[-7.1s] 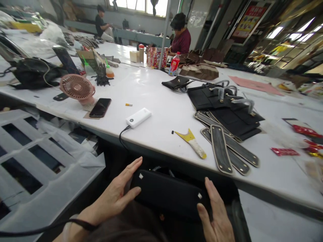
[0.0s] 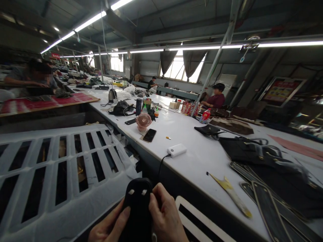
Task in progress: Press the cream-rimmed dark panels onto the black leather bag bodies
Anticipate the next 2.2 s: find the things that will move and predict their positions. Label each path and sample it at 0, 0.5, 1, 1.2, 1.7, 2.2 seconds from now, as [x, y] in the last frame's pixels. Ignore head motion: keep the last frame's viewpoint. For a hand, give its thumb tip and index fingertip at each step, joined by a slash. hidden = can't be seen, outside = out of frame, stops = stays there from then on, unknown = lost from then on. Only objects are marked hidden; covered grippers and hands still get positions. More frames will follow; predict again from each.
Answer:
black oblong panel with white corner tabs: [136, 216] [134, 215] [138, 217] [140, 215] [142, 219] [149, 213]
black leather bag body: [138, 218] [137, 216] [139, 218] [141, 216] [140, 218] [146, 217]
right hand: [148, 191]/[152, 204] [150, 192]/[151, 205] [150, 193]/[149, 208] [152, 189]/[150, 205] [155, 192]/[150, 198] [160, 189]/[156, 201]

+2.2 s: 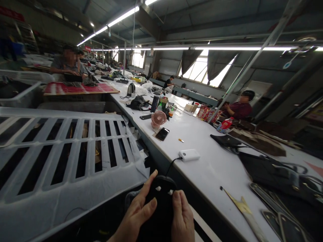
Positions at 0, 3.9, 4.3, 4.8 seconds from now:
black oblong panel with white corner tabs: [161, 214] [140, 214] [145, 227] [153, 228]
black leather bag body: [159, 216] [139, 219] [146, 232] [153, 232]
left hand: [153, 198]/[156, 175] [130, 214]/[136, 192] [136, 218]/[141, 203] [151, 216]/[153, 192]

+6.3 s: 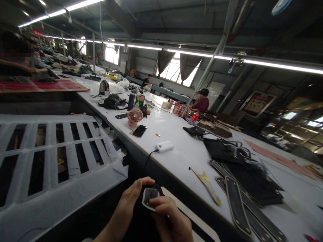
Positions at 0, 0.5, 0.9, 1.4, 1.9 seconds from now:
black leather bag body: [148, 215] [158, 229] [158, 230] [150, 225] [152, 229]
left hand: [142, 181]/[153, 184] [157, 192]/[164, 194] [154, 186]/[163, 190] [148, 179]/[163, 181] [156, 189]/[161, 183]

